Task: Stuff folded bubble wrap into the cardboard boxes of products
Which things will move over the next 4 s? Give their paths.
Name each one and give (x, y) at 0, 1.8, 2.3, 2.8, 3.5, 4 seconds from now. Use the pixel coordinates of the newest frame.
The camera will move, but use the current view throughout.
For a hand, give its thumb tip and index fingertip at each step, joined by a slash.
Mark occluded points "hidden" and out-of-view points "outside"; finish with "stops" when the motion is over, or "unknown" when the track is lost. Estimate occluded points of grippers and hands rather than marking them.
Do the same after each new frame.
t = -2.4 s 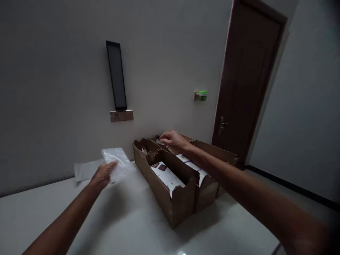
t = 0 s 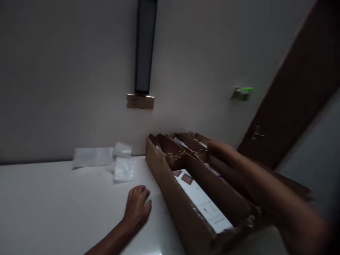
bubble wrap sheet: hidden hidden (162, 129) (100, 176) stops
left hand: (147, 200)/(151, 195) (147, 199)/(150, 196) (147, 200)/(148, 196) (138, 186)/(138, 178) outside/(121, 234) (102, 194)/(99, 185)

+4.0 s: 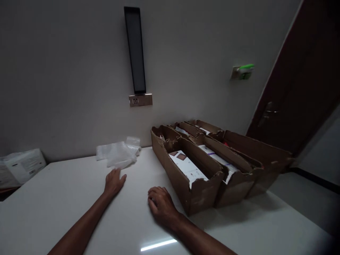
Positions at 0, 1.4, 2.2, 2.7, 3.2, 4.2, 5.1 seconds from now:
cardboard box with white product carton: (190, 176) (130, 237) (44, 221) (67, 200) (57, 207) stops
bubble wrap sheet: (121, 160) (121, 160) (121, 160) (123, 166) (123, 244) (128, 254) (132, 243)
left hand: (122, 176)/(119, 170) outside/(64, 254) (35, 251)/(29, 240) (51, 234)/(51, 225) outside/(30, 244) outside outside/(119, 235)
right hand: (151, 201)/(149, 203) outside/(188, 211) (109, 222)/(101, 209) (126, 173)/(124, 175) outside outside/(146, 230) (145, 223)/(142, 212)

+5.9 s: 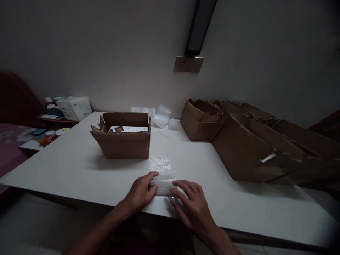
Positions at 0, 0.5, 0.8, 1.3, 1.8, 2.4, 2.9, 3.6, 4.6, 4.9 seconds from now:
cardboard box with white product carton: (124, 137) (124, 137) (124, 137) (124, 137) (127, 136) (124, 133) (121, 134) (114, 137) (122, 137) (126, 137)
bubble wrap sheet: (161, 177) (160, 184) (160, 177) (160, 188) (159, 126) (132, 120) (113, 118) (112, 132) (108, 131) (108, 132)
left hand: (154, 187)/(159, 175) (152, 190)/(158, 177) (149, 183)/(146, 169) (156, 188)/(149, 167) (103, 143)/(103, 130) (103, 149)/(100, 138) (101, 147)/(91, 135) (95, 146)/(88, 132) (101, 141)/(93, 134) (106, 142)/(100, 136)
right hand: (175, 196)/(169, 187) (172, 197)/(165, 187) (168, 185)/(163, 180) (167, 191)/(160, 180) (162, 130)/(163, 126) (138, 116)/(138, 119) (116, 112)/(116, 115) (107, 129)/(108, 132) (108, 127)/(102, 125) (163, 131)/(165, 127)

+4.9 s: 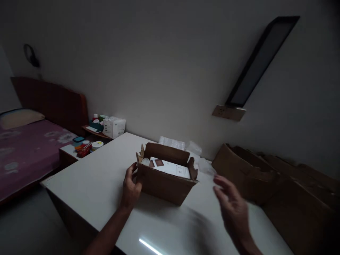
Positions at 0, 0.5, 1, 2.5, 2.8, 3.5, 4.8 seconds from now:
cardboard box with white product carton: (166, 175) (226, 197) (226, 206) (132, 132) (130, 129) (132, 133) (132, 133)
cardboard box with red snack packets: (242, 172) (242, 172) (242, 172) (242, 172) (242, 172) (242, 172) (245, 244)
left hand: (142, 174)/(137, 164) (184, 192)/(179, 174) (187, 204)/(181, 187) unknown
right hand: (212, 183)/(211, 176) (234, 219)/(229, 209) (238, 228)/(234, 219) (135, 146)/(139, 138) (134, 144)/(137, 136) (158, 198)/(159, 195) outside

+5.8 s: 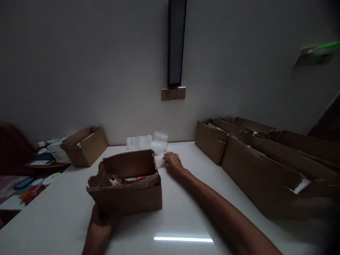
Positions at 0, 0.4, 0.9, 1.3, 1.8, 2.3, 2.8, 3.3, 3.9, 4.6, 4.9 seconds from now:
cardboard box with red snack packets: (127, 184) (127, 183) (142, 167) stops
long bubble wrap sheet: (161, 160) (198, 186) (207, 189) (203, 201) (196, 222) (198, 232) outside (196, 232) (191, 220) (190, 247) (186, 240)
left hand: (116, 206)/(105, 197) (115, 207)/(107, 197) (131, 184)/(122, 175) (129, 190)/(119, 181) (182, 251)/(178, 212) outside outside outside outside/(191, 233) outside (173, 247)/(177, 227)
right hand: (167, 161)/(162, 159) (195, 196)/(191, 188) (177, 185)/(171, 171) (207, 198)/(206, 197) (210, 212)/(203, 203) (205, 215)/(195, 207) (195, 223)/(185, 208) (207, 194)/(202, 184) (208, 254)/(196, 245) outside outside

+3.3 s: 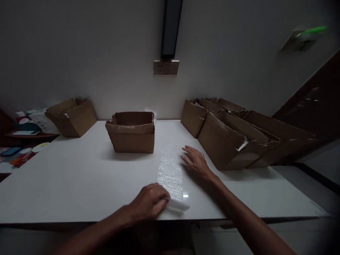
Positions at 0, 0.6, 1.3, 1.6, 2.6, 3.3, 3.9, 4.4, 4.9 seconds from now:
cardboard box with red snack packets: (132, 133) (132, 133) (132, 133) (132, 133) (132, 133) (135, 134) (141, 166) (138, 167) (147, 167)
long bubble wrap sheet: (171, 177) (168, 170) (165, 183) (163, 181) (160, 191) (176, 176) (155, 166) (138, 158) (146, 158)
left hand: (163, 199)/(169, 201) (161, 189)/(167, 176) (154, 198)/(162, 187) (154, 185)/(158, 174) (151, 193)/(147, 173) (124, 136)/(130, 135) (106, 186)/(118, 181) (109, 186)/(118, 181) (114, 185)/(106, 165)
right hand: (183, 155)/(182, 149) (177, 186)/(169, 183) (174, 196)/(166, 190) (173, 197)/(167, 187) (166, 195)/(164, 183) (178, 177)/(177, 175) unknown

